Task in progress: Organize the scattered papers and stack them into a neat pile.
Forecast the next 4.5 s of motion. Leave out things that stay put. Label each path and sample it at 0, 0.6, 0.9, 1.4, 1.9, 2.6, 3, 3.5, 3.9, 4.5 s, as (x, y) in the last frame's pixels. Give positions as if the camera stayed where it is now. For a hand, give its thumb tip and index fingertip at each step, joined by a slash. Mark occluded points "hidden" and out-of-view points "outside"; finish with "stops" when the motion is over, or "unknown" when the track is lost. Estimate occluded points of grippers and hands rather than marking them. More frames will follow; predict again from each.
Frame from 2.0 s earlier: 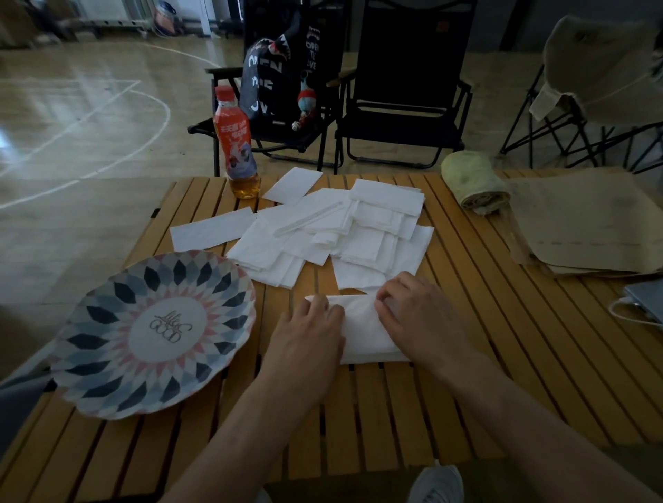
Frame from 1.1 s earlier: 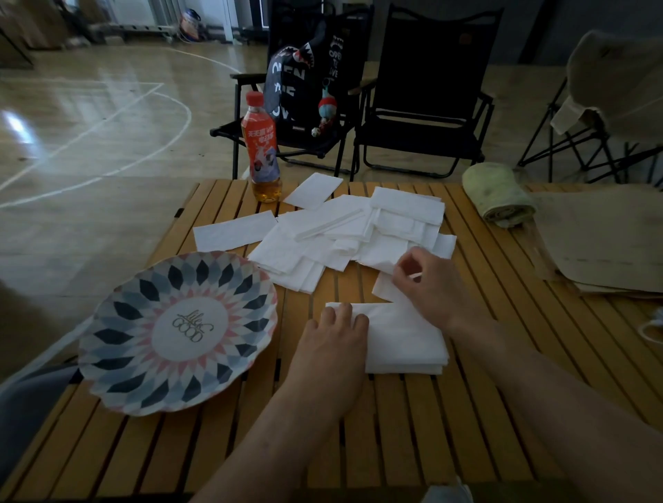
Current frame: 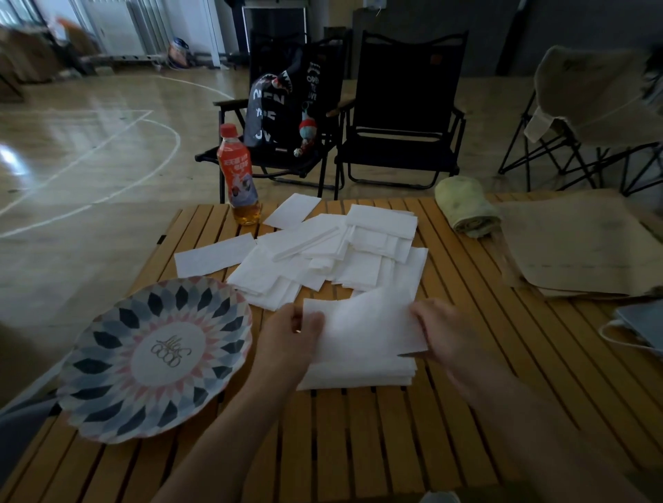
white paper napkin: (365, 327) (360, 346) stops
white paper napkin: (410, 270) (410, 270) (410, 270) (410, 270) (413, 278) (412, 279) (413, 276) (423, 281) (392, 289) (363, 317)
left hand: (320, 308)/(316, 315) (318, 325)/(312, 325) (318, 328)/(305, 314) (333, 345)/(330, 332) (340, 352)/(334, 329) (340, 359)/(333, 331) (342, 362)/(335, 331) (342, 354)/(334, 327) (337, 295)/(342, 308) (301, 295)/(307, 292)
right hand: (410, 301)/(403, 310) (401, 327)/(405, 320) (405, 321)/(408, 319) (409, 318)/(404, 295) (413, 310)/(406, 306) (405, 321)/(401, 302) (429, 288)/(426, 271) (424, 275)/(434, 276) (423, 273)/(416, 260) (418, 288)/(397, 284)

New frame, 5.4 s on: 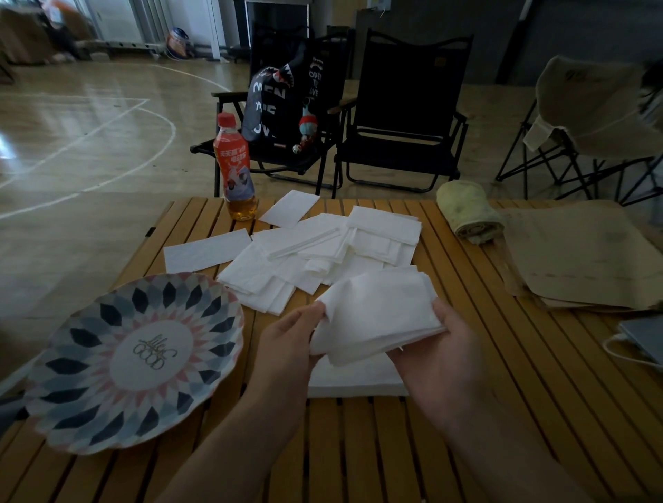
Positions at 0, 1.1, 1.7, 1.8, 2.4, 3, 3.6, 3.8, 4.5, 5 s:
white paper napkin: (376, 313) (370, 319) (369, 322) (367, 325) (360, 335) (359, 351) (362, 355) stops
white paper napkin: (375, 310) (375, 310) (375, 310) (375, 310) (375, 310) (375, 310) (375, 310) (375, 310) (392, 302) (412, 304)
left hand: (322, 304)/(336, 304) (326, 300)/(336, 310) (318, 290)/(331, 296) (315, 288)/(329, 292) (310, 299)/(310, 296) (312, 314)/(312, 317) (308, 331)/(299, 313) (340, 365)/(332, 334) (336, 373)/(339, 333) (337, 373)/(339, 331)
right hand: (431, 300)/(405, 286) (401, 297)/(393, 295) (409, 291)/(394, 294) (408, 292)/(396, 296) (398, 306)/(399, 303) (394, 326)/(400, 322) (401, 325)/(406, 317) (370, 339)/(370, 334) (393, 320)/(394, 323) (419, 324)/(441, 319)

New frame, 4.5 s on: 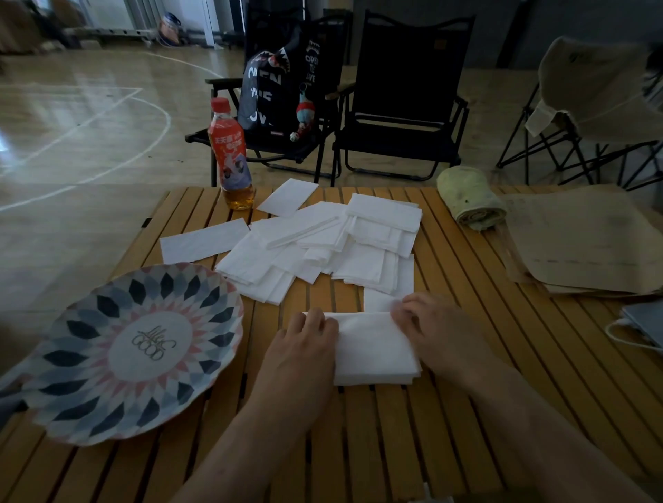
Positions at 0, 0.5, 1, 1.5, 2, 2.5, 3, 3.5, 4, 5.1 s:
white paper napkin: (393, 289) (413, 291) (417, 292) (432, 281) (381, 294) (362, 339) (357, 343) stops
white paper napkin: hidden hidden hidden hidden hidden (268, 236) (268, 236) (268, 236) (274, 239) (372, 281)
left hand: (337, 361)/(340, 322) (338, 361)/(340, 319) (341, 345)/(339, 314) (329, 341)/(317, 303) (316, 281)/(327, 302) (319, 317)/(308, 338) (315, 327)/(297, 322) (278, 283)/(263, 270) (257, 271)/(250, 260) (316, 269)/(322, 259)
right hand: (395, 308)/(395, 311) (420, 312)/(442, 307) (424, 314)/(443, 309) (448, 283)/(455, 274) (422, 273)/(404, 251) (393, 321)/(398, 315) (390, 328)/(404, 312) (380, 326)/(380, 310) (384, 318)/(383, 308) (403, 282)/(392, 281)

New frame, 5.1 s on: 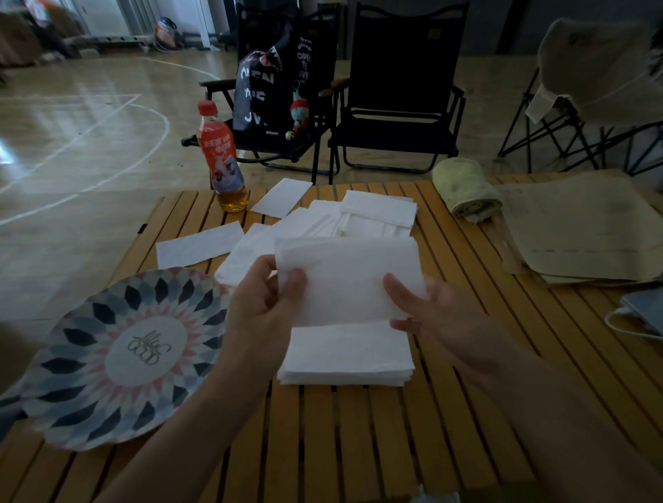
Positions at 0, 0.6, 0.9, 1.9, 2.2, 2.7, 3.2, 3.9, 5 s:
white paper napkin: (349, 281) (347, 341) (345, 345) (341, 345) (341, 345) (341, 345) (341, 345) hidden hidden
white paper napkin: (245, 259) (245, 259) (245, 259) (253, 250) (257, 248) (307, 290) (331, 289) (354, 334) (335, 341)
left hand: (299, 270)/(306, 260) (304, 315)/(293, 331) (310, 321)/(289, 327) (243, 273)/(239, 276) (246, 243)/(240, 241) (265, 261)/(265, 256) (278, 250)/(285, 254) (302, 305)/(300, 310) (301, 327)/(305, 303)
right hand: (387, 279)/(380, 278) (379, 323)/(394, 338) (378, 325)/(394, 323) (372, 322)/(377, 309) (370, 322)/(372, 304) (350, 323)/(369, 292) (359, 299)/(380, 272) (395, 306)/(401, 315) (361, 327)/(362, 322)

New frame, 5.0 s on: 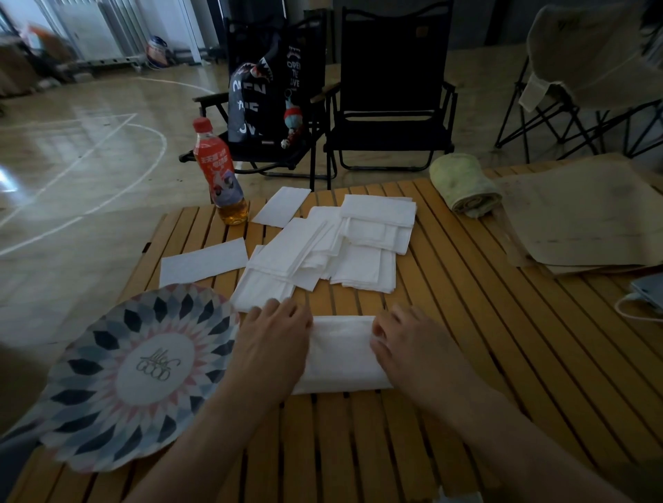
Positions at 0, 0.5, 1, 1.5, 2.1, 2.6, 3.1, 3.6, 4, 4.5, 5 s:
white paper napkin: (262, 289) (262, 289) (262, 289) (271, 292) (265, 271) (264, 274) (335, 319) (345, 344) (400, 277) (392, 321) (370, 325)
white paper napkin: hidden hidden hidden hidden hidden hidden hidden (295, 285) (345, 429) (372, 457) (372, 459)
small bunch of white napkins: (270, 294) (270, 294) (270, 294) (281, 302) (273, 280) (243, 238) (300, 265) (261, 325) (332, 455) (354, 475) outside
left hand: (309, 336)/(311, 312) (263, 302)/(264, 297) (268, 303)/(267, 300) (257, 318)/(269, 297) (254, 271)/(246, 268) (203, 278)/(208, 248) (265, 293)/(287, 286) (281, 289)/(269, 292) (327, 365)/(336, 365) (329, 393)/(315, 394) (317, 295)/(324, 307)
right hand: (368, 332)/(369, 326) (373, 322)/(373, 321) (376, 322)/(377, 322) (376, 323)/(377, 322) (376, 324)/(377, 323) (364, 306)/(370, 299) (385, 282)/(381, 270) (386, 299)/(381, 294) (453, 248)/(448, 249) (419, 272)/(413, 275) (405, 277)/(396, 283)

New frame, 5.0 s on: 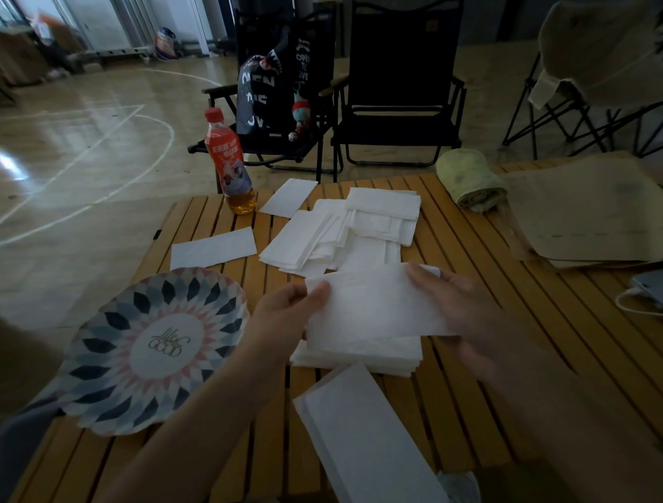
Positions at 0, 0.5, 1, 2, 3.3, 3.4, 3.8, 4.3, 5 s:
white paper napkin: (375, 305) (363, 329) (362, 332) (357, 315) (357, 315) (357, 315) (357, 315) hidden hidden
white paper napkin: (373, 436) (373, 436) (373, 436) (377, 445) (373, 384) (368, 386) (356, 317) stops
small bunch of white napkins: (350, 445) (350, 445) (350, 445) (350, 445) (350, 445) (350, 445) (350, 445) (350, 445) (365, 450)
left hand: (324, 280)/(330, 292) (315, 286)/(310, 305) (317, 336)/(310, 289) (329, 409)/(317, 387) (318, 293)/(319, 323) (340, 313)/(342, 318) (310, 282)/(308, 291) (313, 298)/(301, 308) (350, 359)/(325, 361)
right hand: (409, 263)/(400, 270) (392, 304)/(398, 313) (399, 312)/(413, 329) (367, 407)/(393, 408) (373, 359)/(367, 361) (368, 361)/(362, 361) (396, 324)/(393, 313) (396, 303)/(407, 311) (407, 347)/(422, 361)

